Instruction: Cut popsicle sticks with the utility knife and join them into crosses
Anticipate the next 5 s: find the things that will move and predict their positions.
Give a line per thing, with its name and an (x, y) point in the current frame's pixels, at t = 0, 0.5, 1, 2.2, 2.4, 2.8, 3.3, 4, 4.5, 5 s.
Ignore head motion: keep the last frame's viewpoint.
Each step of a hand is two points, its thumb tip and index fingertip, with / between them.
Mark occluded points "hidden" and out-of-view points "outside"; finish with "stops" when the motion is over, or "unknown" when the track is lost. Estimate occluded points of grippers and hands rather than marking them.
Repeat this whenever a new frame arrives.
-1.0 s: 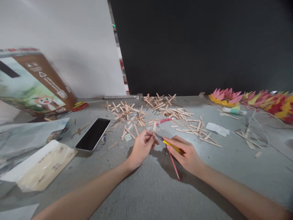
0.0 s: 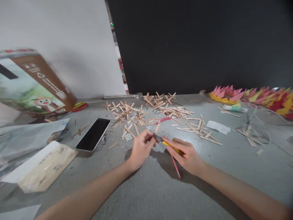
yellow and black utility knife: (170, 147) (171, 147) (172, 148) (171, 147) (171, 147) (172, 148) (172, 148) (170, 148) (177, 139) (174, 142)
short wooden popsicle stick: (157, 130) (157, 130) (158, 131) (156, 130) (157, 130) (156, 130) (159, 133) (159, 132) (149, 127) (155, 130)
left hand: (156, 137)/(154, 140) (155, 139)/(155, 142) (156, 139)/(155, 141) (156, 136)/(155, 140) (156, 137)/(155, 140) (155, 139)/(155, 141) (156, 142)/(157, 145) (155, 141)/(156, 144) (151, 132)/(150, 135) (155, 134)/(154, 133)
right hand: (169, 148)/(161, 139) (170, 149)/(161, 140) (170, 149)/(162, 139) (170, 149)/(162, 139) (171, 149)/(162, 139) (170, 148)/(161, 140) (170, 149)/(161, 140) (170, 149)/(162, 139) (177, 141)/(170, 131) (173, 144)/(166, 135)

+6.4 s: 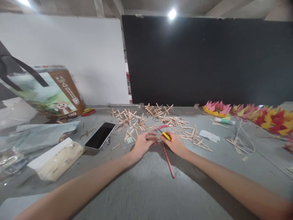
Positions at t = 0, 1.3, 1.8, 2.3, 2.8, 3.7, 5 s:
yellow and black utility knife: (166, 136) (167, 131) (164, 133) (166, 133) (163, 138) (162, 138) (158, 140)
short wooden popsicle stick: (156, 138) (149, 131) (151, 132) (150, 132) stops
left hand: (158, 139)/(157, 135) (158, 135)/(154, 130) (160, 137)/(151, 124) (160, 136)/(152, 125) (155, 135)/(147, 125) (156, 135)/(146, 123) (156, 137)/(154, 130)
right hand: (160, 137)/(161, 140) (166, 133)/(163, 129) (167, 134)/(161, 132) (166, 137)/(162, 130) (163, 140)/(157, 135) (163, 141)/(157, 135) (163, 146)/(157, 136)

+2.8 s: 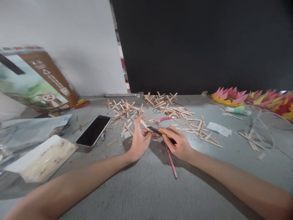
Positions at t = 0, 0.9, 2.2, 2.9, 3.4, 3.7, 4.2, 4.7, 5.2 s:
yellow and black utility knife: (164, 134) (163, 134) (159, 136) (157, 137) (170, 147) (167, 149) (169, 152) (165, 144) (164, 144)
short wooden popsicle stick: (145, 126) (145, 125) (147, 126) (145, 127) (151, 130) (150, 131) (150, 129) stops
left hand: (155, 130)/(146, 118) (156, 130)/(144, 116) (156, 132)/(153, 124) (156, 133)/(153, 123) (158, 134)/(156, 124) (159, 135)/(156, 126) (161, 133)/(155, 123) stops
right hand: (164, 136)/(157, 130) (164, 136)/(157, 130) (165, 142)/(157, 131) (167, 147)/(157, 132) (176, 156)/(161, 138) (173, 159)/(158, 140) (173, 162)/(158, 140) (171, 154)/(156, 135) (172, 155)/(156, 135)

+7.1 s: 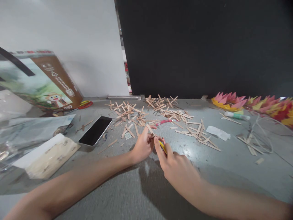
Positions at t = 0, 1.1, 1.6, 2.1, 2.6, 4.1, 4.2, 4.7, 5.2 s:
yellow and black utility knife: (163, 147) (166, 147) (170, 149) (168, 153) (167, 149) (180, 130) (179, 133) (180, 146) (176, 143)
short wooden popsicle stick: (150, 130) (152, 132) (156, 136) (154, 137) (152, 132) (161, 143) (163, 146) (162, 150) (163, 150)
left hand: (161, 139)/(156, 130) (159, 141)/(159, 130) (158, 142)/(163, 131) (158, 140)/(154, 122) (156, 137)/(152, 120) (169, 151)/(164, 132) (171, 157)/(168, 137) (170, 164)/(163, 147) (168, 163)/(168, 148)
right hand: (170, 159)/(156, 141) (174, 163)/(158, 140) (180, 167)/(160, 142) (176, 167)/(159, 145) (177, 163)/(157, 141) (187, 137)/(184, 137) (187, 139)/(182, 136) (182, 148)/(175, 149) (174, 145)/(169, 147)

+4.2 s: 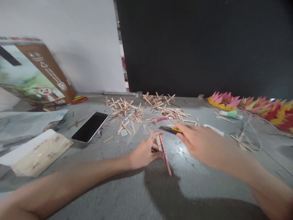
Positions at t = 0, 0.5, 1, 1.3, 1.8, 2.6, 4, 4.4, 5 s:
yellow and black utility knife: (176, 130) (176, 144) (172, 140) (172, 140) (172, 141) (170, 146) (171, 146) (170, 146) (162, 145)
left hand: (167, 154)/(164, 134) (165, 161)/(159, 144) (163, 160)/(164, 145) (163, 160)/(165, 144) (163, 160)/(165, 143) (163, 161)/(165, 143) (164, 160)/(162, 143) stops
right hand: (183, 136)/(178, 134) (178, 146)/(171, 146) (170, 143)/(165, 144) (170, 143)/(165, 144) (171, 143)/(167, 146) (171, 145)/(174, 152) (172, 145)/(173, 151) (172, 145)/(174, 152) (169, 143)/(171, 148)

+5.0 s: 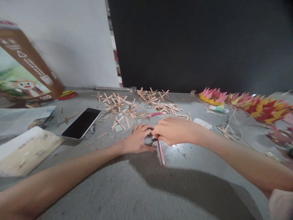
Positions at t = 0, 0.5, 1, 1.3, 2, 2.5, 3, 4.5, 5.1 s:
yellow and black utility knife: (156, 138) (155, 139) (154, 140) (153, 142) (152, 142) (153, 141) (152, 142) (154, 139) (172, 138)
short wooden popsicle stick: (153, 142) (152, 142) (152, 145) (149, 147) (152, 149) (152, 146) (147, 147) (148, 146) (149, 143)
left hand: (158, 152)/(156, 138) (157, 151)/(157, 138) (138, 141)/(147, 142) (133, 149)/(142, 152) (135, 138)/(146, 141) (135, 142)/(146, 142) (143, 148)/(144, 146) (151, 156)/(149, 136) (148, 149)/(147, 142)
right hand: (162, 136)/(164, 140) (160, 137)/(162, 140) (161, 139)/(158, 142) (159, 140)/(156, 141) (158, 140)/(156, 143) (159, 139)/(157, 142) (159, 139)/(159, 143) (158, 141)/(157, 142) (168, 129)/(166, 128)

